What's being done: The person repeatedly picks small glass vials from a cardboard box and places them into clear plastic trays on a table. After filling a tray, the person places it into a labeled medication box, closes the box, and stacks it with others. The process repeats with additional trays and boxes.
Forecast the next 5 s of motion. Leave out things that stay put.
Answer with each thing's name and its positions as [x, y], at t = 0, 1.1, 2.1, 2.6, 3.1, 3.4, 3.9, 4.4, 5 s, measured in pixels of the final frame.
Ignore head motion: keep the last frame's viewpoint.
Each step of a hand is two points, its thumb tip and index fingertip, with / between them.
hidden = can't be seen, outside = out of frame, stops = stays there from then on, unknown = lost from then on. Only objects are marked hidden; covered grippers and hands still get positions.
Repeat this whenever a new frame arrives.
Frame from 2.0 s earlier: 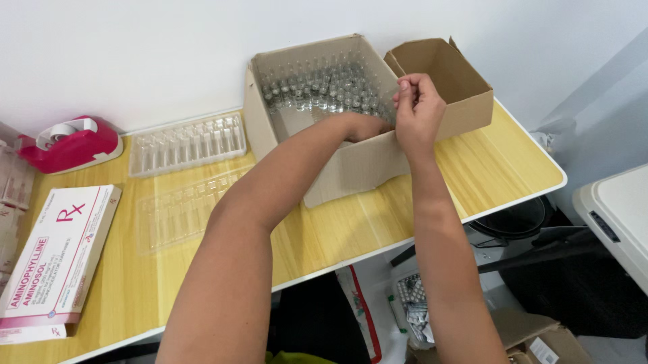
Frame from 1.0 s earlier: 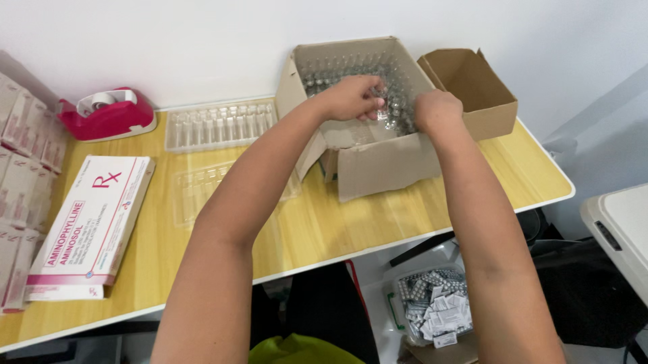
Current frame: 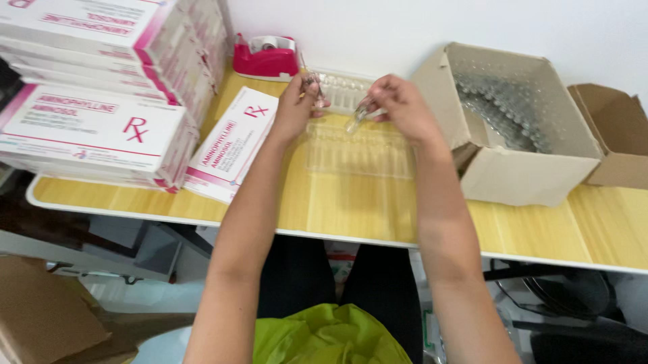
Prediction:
small glass vial: [357, 119] [317, 159] stops
small glass vial: [314, 89] [313, 96] [327, 163] stops
small glass vial: hidden hidden hidden hidden hidden hidden hidden [569, 133] [352, 133]
small glass vial: hidden hidden hidden hidden hidden hidden [558, 119] [430, 75] [329, 109]
left hand: [319, 80]/[321, 78] [321, 90]/[318, 83] [311, 128]/[312, 129] [356, 104]/[352, 98] [562, 130]/[559, 128] [555, 142]/[559, 132] [580, 107]/[571, 108] [435, 58]/[434, 66] [328, 87]/[332, 92]
right hand: [374, 92]/[372, 94] [333, 111]/[333, 110] [325, 154]/[322, 133] [421, 100]/[428, 83] [590, 136]/[592, 131] [583, 136]/[584, 135] [586, 145]/[595, 136] [600, 118]/[607, 121] [367, 103]/[363, 103]

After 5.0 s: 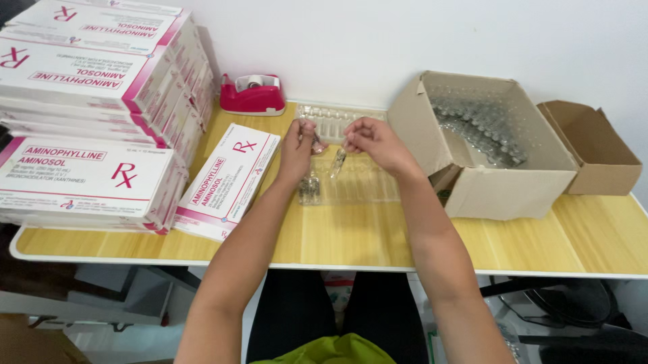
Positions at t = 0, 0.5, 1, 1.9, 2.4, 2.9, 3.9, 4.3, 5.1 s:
small glass vial: [338, 162] [325, 188] stops
small glass vial: [315, 142] [314, 145] [332, 136] [335, 187] stops
small glass vial: hidden hidden hidden hidden hidden hidden hidden [527, 150] [350, 173]
small glass vial: hidden hidden hidden hidden hidden hidden [523, 124] [391, 110] [324, 158]
left hand: [312, 121]/[316, 125] [314, 126]/[316, 132] [336, 142]/[326, 130] [325, 133]/[323, 143] [335, 132]/[334, 138] [510, 133]/[500, 130] [532, 116]/[526, 112] [373, 88]/[375, 92] [326, 130]/[335, 135]
right hand: [351, 134]/[347, 134] [324, 173]/[324, 163] [343, 140]/[344, 134] [334, 172]/[333, 160] [343, 170]/[342, 147] [546, 138]/[553, 133] [542, 150]/[544, 146] [532, 139]/[538, 138] [353, 155]/[348, 152]

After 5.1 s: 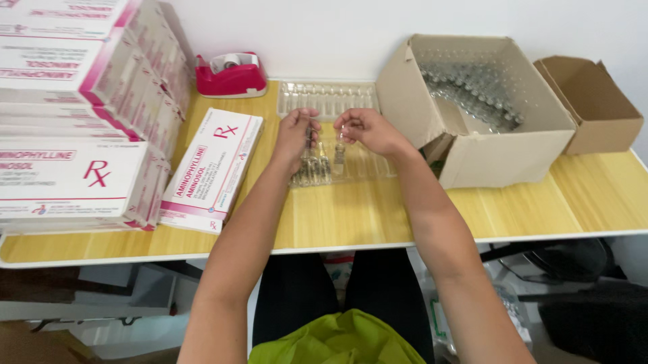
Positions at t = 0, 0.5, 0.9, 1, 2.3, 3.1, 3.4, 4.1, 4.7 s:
small glass vial: [339, 152] [335, 167] stops
small glass vial: [309, 138] [312, 127] [321, 122] [328, 123] [346, 167] stops
small glass vial: hidden hidden hidden hidden hidden hidden hidden [513, 77] [324, 121]
left hand: [308, 107]/[318, 112] [306, 106]/[316, 110] [320, 107]/[326, 110] [326, 118]/[329, 116] [332, 147]/[335, 132] [520, 101]/[525, 89] [542, 94]/[546, 97] [524, 61]/[513, 59] [312, 92]/[319, 98]
right hand: [340, 132]/[334, 129] [330, 153]/[329, 134] [328, 136]/[330, 126] [331, 137]/[333, 123] [343, 157]/[340, 141] [562, 97]/[561, 89] [567, 99]/[561, 99] [544, 107]/[548, 102] [399, 66]/[397, 65]

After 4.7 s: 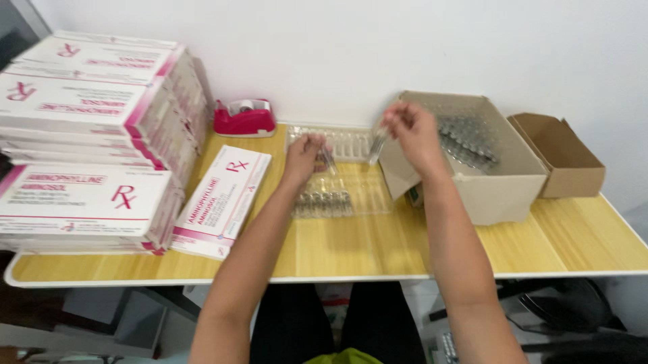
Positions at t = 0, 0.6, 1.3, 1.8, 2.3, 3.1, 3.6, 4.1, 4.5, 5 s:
small glass vial: [378, 146] [354, 196] [346, 200] stops
small glass vial: [328, 160] [336, 181] [351, 171] [359, 198] [354, 200] stops
small glass vial: hidden hidden hidden hidden hidden hidden [526, 148] [460, 134] [363, 185] [359, 194]
small glass vial: hidden hidden hidden hidden hidden hidden [520, 131] [372, 154] [333, 174] [332, 177]
left hand: [319, 134]/[325, 140] [328, 156]/[332, 159] [352, 173]/[347, 163] [351, 197]/[346, 181] [353, 194]/[348, 178] [507, 133]/[509, 133] [513, 126]/[505, 121] [360, 133]/[366, 140] [333, 151]/[339, 158] [333, 155]/[338, 159]
right hand: [393, 116]/[391, 115] [350, 175]/[348, 175] [354, 172]/[354, 158] [360, 186]/[358, 169] [377, 175]/[374, 155] [526, 146]/[527, 145] [515, 150]/[522, 146] [473, 115]/[474, 115] [359, 164]/[357, 161] [355, 179]/[360, 178]

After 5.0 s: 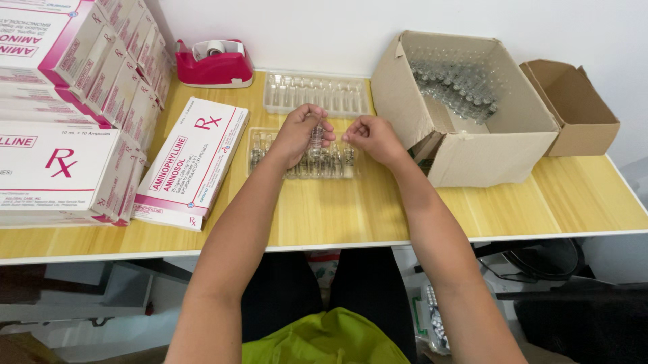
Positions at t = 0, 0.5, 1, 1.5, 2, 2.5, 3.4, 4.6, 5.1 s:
clear plastic vial tray: [304, 155] [304, 155] [304, 155] [305, 157] [299, 158] [321, 147] [337, 152] [337, 152] [332, 149]
white and pink medication box: [191, 161] [191, 161] [191, 161] [191, 161] [197, 155] [210, 134] [243, 160] [231, 181] [221, 178]
small glass vial: [348, 157] [360, 169] [360, 169] [360, 169] [360, 169] [360, 169] [360, 169] [360, 169] hidden
small glass vial: [317, 136] [338, 131] [360, 154] [354, 168] hidden hidden [385, 171] [385, 171] hidden
left hand: [318, 110]/[325, 115] [338, 109]/[340, 116] [333, 109]/[335, 112] [330, 109]/[328, 105] [198, 233]/[189, 199] [159, 189]/[157, 157] [249, 223]/[251, 184] [272, 244]/[301, 193] [295, 222]/[292, 177]
right hand: [344, 138]/[351, 137] [338, 133]/[341, 122] [355, 146]/[357, 120] [342, 154]/[341, 131] [320, 195]/[311, 146] [341, 187]/[342, 136] [279, 212]/[283, 186] [307, 180]/[321, 177] [338, 184]/[337, 135]

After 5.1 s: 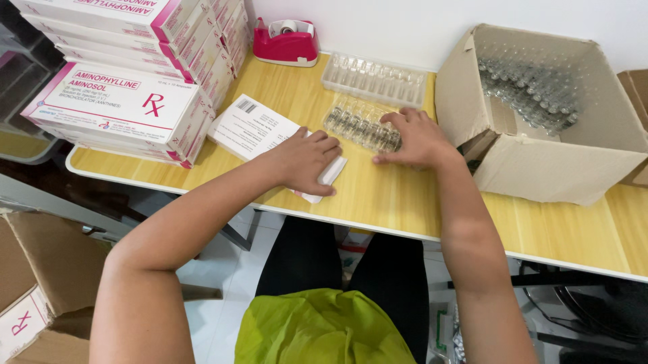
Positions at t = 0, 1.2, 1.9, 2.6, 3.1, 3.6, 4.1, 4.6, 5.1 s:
clear plastic vial tray: [375, 128] [384, 139] [377, 150] [377, 148] [360, 146] [350, 141] [340, 137] hidden hidden
white and pink medication box: [273, 145] [271, 127] [269, 126] [270, 126] [269, 126] [272, 127] [279, 127] [345, 79] [353, 61]
left hand: [327, 190]/[333, 150] [324, 156]/[332, 114] [319, 168]/[331, 110] [296, 165]/[331, 123] [298, 165]/[331, 124] [297, 167]/[332, 106] [308, 165]/[337, 102] [372, 97]/[351, 3] [390, 56]/outside
right hand: [375, 164]/[384, 118] [393, 172]/[392, 132] [394, 188]/[380, 144] [396, 185]/[383, 141] [363, 178]/[354, 137] [372, 138]/[385, 119] [359, 139]/[358, 130] [424, 86]/[425, 77] [406, 80]/[406, 67]

